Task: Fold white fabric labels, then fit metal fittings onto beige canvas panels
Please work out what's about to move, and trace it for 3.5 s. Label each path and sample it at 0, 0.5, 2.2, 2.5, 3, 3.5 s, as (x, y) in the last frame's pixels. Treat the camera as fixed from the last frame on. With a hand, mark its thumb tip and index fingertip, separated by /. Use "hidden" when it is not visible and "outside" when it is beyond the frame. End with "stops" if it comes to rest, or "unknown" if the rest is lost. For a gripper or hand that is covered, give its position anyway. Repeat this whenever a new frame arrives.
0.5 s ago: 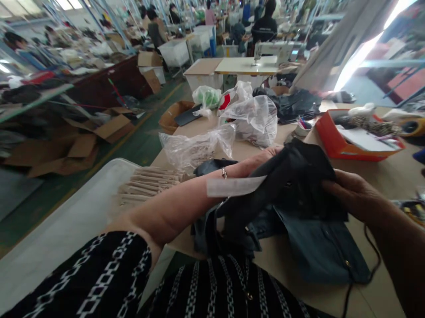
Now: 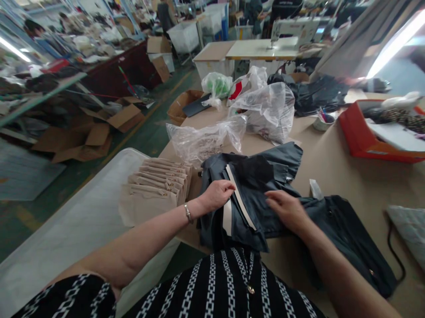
dark teal leather bag shell: (249, 208) (245, 214) (249, 221) (288, 244) (302, 225) (339, 249)
left hand: (233, 191)/(236, 193) (240, 190)/(242, 194) (246, 178)/(244, 183) (254, 177)/(259, 186) (283, 191)/(291, 181) (220, 212)/(222, 215)
right hand: (270, 201)/(267, 197) (258, 196)/(252, 192) unknown

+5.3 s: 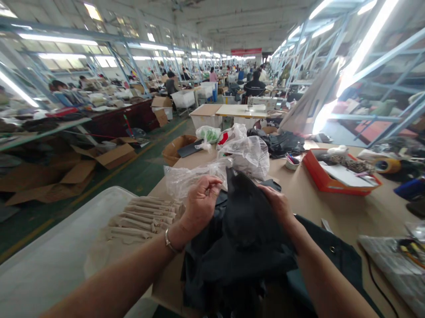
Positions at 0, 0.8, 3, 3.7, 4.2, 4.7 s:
dark teal leather bag shell: (249, 230) (247, 247) (318, 268) (331, 276) stops
dark teal leather bag shell: hidden hidden hidden (238, 255) (228, 205) (229, 241)
left hand: (217, 184)/(219, 182) (247, 231)/(249, 226) unknown
right hand: (258, 195)/(252, 190) (258, 233)/(245, 227) (339, 235)/(332, 223) (244, 233)/(243, 230) (257, 220)/(258, 226) (240, 248)/(246, 246)

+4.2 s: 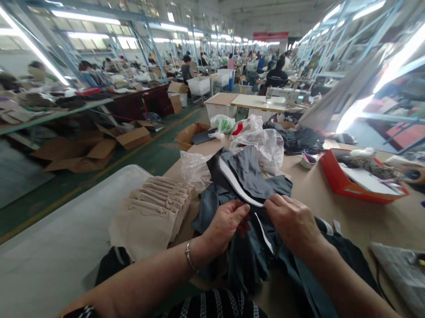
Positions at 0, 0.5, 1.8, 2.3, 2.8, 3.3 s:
dark teal leather bag shell: (242, 190) (251, 221) (274, 235) (293, 253) (335, 277) (356, 289)
left hand: (249, 208)/(249, 214) (245, 214)/(243, 209) (239, 200)/(242, 203) unknown
right hand: (269, 207)/(270, 213) (247, 231)/(254, 230) (268, 255)/(273, 258) (304, 221)/(304, 234) unknown

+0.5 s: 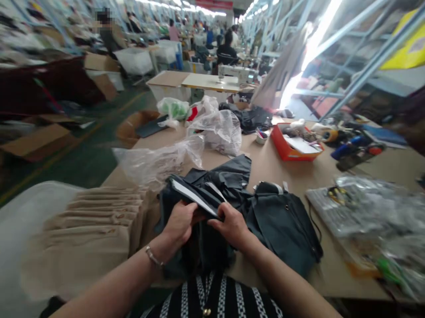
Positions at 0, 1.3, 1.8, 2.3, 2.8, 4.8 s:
dark teal leather bag shell: (203, 216) (221, 226) (238, 240) (284, 236) (301, 234) hidden
dark teal leather bag shell: hidden hidden hidden (214, 225) (214, 225) (207, 175)
left hand: (207, 206)/(205, 201) (197, 193)/(200, 196) unknown
right hand: (214, 220)/(220, 217) (234, 235)/(239, 237) (256, 197)/(259, 208) unknown

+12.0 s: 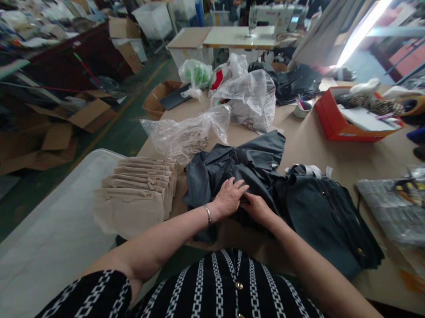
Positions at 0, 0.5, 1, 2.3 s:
dark teal leather bag shell: (236, 185) (227, 198) (233, 210) (232, 216)
left hand: (239, 200)/(247, 194) (238, 196)/(241, 191) (233, 204)/(233, 195) (228, 179)/(231, 179)
right hand: (244, 203)/(242, 197) (273, 194)/(274, 184) (237, 211)/(239, 205) unknown

